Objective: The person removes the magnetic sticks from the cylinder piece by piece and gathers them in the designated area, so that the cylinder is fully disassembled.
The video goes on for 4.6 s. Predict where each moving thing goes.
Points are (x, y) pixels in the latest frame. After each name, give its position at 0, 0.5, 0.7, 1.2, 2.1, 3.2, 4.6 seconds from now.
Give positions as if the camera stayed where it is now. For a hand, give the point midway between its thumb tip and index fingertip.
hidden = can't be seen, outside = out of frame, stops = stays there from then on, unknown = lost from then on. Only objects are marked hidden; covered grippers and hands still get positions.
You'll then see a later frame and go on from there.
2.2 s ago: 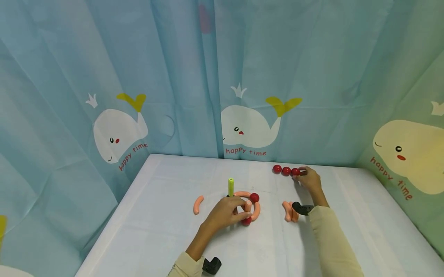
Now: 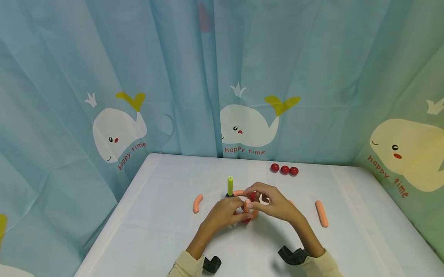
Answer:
straight orange magnetic stick: (247, 208) (249, 208) (251, 209) (258, 208) (258, 207) (259, 206) (320, 197)
right hand: (255, 200) (257, 204) (260, 203) (266, 207) (260, 214) (260, 213) (328, 194)

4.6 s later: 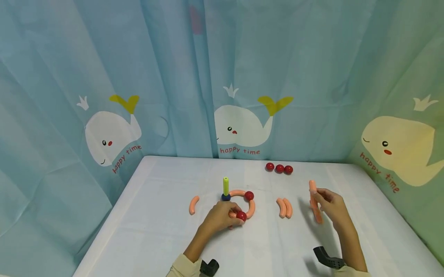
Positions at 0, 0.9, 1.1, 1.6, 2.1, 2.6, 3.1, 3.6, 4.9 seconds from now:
straight orange magnetic stick: (314, 195) (323, 211) stops
straight lime green magnetic stick: (225, 186) (225, 186) (225, 186) (225, 186) (225, 186) (225, 186) (225, 186) (225, 186) (236, 187)
left hand: (252, 218) (252, 218) (252, 218) (252, 218) (251, 218) (251, 214) (237, 205) (233, 197) (234, 196)
right hand: (321, 191) (334, 208) (334, 208) (334, 209) (335, 208) (336, 201) (285, 186) (238, 186) (240, 191)

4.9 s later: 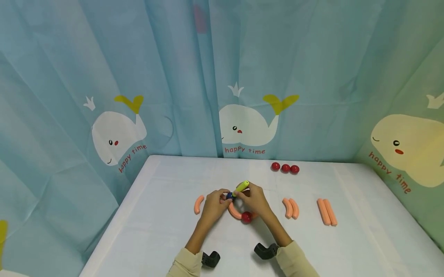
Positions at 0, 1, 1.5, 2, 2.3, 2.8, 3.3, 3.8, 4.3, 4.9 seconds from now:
straight lime green magnetic stick: (241, 187) (244, 186) (252, 183) (278, 181) (303, 183) (341, 200) (337, 207) (335, 208) (335, 211) (336, 213)
right hand: (245, 191) (249, 188) (256, 185) (285, 180) (312, 183) (350, 202) (347, 210) (347, 211) (349, 209) (304, 188)

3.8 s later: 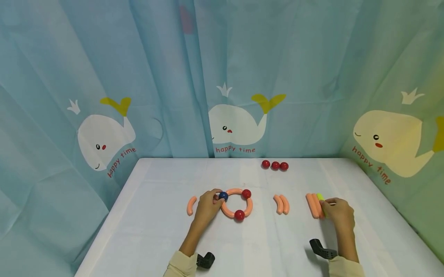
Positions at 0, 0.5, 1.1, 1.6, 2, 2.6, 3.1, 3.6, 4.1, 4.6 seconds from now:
blue magnetic ball: (223, 196) (223, 196) (223, 195) (223, 195) (223, 195) (223, 195) (223, 195) (223, 195) (229, 195) (239, 200)
red magnetic ball: (239, 215) (239, 215) (239, 215) (238, 216) (239, 215) (241, 215) (241, 214) (241, 216) (235, 220) (227, 223)
red magnetic ball: (246, 194) (246, 194) (246, 194) (246, 194) (246, 194) (246, 194) (246, 194) (246, 194) (252, 203) (253, 219)
curved orange magnetic stick: (234, 191) (234, 191) (234, 191) (234, 191) (234, 191) (234, 191) (234, 191) (234, 191) (241, 195) (249, 207)
curved orange magnetic stick: (250, 208) (250, 208) (250, 208) (250, 208) (250, 208) (250, 208) (250, 208) (250, 208) (247, 219) (240, 230)
left hand: (231, 196) (231, 196) (238, 196) (243, 215) (243, 215) (240, 215) (240, 216) (237, 207) stops
right hand: (334, 203) (336, 201) (293, 184) (249, 212) (245, 216) (247, 216) (247, 215) (251, 194) (257, 203) (259, 220)

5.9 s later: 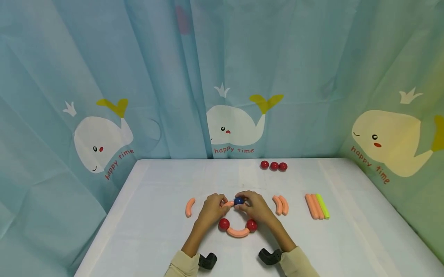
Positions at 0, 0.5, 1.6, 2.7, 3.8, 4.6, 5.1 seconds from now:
blue magnetic ball: (239, 202) (240, 201) (240, 200) (240, 201) (239, 201) (231, 207) (231, 207)
red magnetic ball: (224, 224) (224, 224) (224, 224) (224, 224) (224, 224) (233, 237) (234, 237)
curved orange magnetic stick: (228, 205) (227, 204) (181, 204) (183, 207) stops
curved orange magnetic stick: (238, 233) (238, 233) (238, 233) (238, 233) (238, 233) (249, 237) (249, 237)
left hand: (237, 207) (235, 206) (192, 199) (194, 198) (232, 201) (242, 208) (242, 208)
right hand: (244, 202) (245, 201) (245, 200) (251, 202) (257, 207) (248, 207) (247, 208)

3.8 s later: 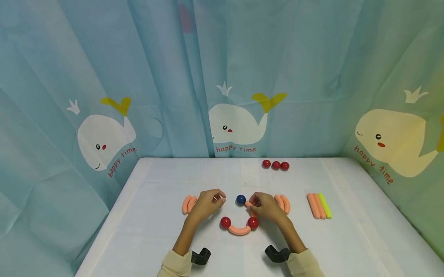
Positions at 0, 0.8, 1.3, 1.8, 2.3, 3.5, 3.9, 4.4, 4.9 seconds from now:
blue magnetic ball: (241, 200) (232, 206) (232, 206) (229, 202) (241, 184) (257, 163) stops
red magnetic ball: (225, 222) (234, 235) (235, 236) (238, 236) stops
red magnetic ball: (253, 222) (255, 221) (255, 221) (259, 220) (262, 226) stops
curved orange magnetic stick: (239, 231) (250, 235) (251, 235) (253, 236) (255, 240) stops
left hand: (234, 199) (244, 206) (243, 206) (239, 201) (252, 185) (266, 163) (266, 163) (265, 163) (259, 166)
right hand: (258, 206) (249, 206) (249, 207) (251, 206) (254, 211) stops

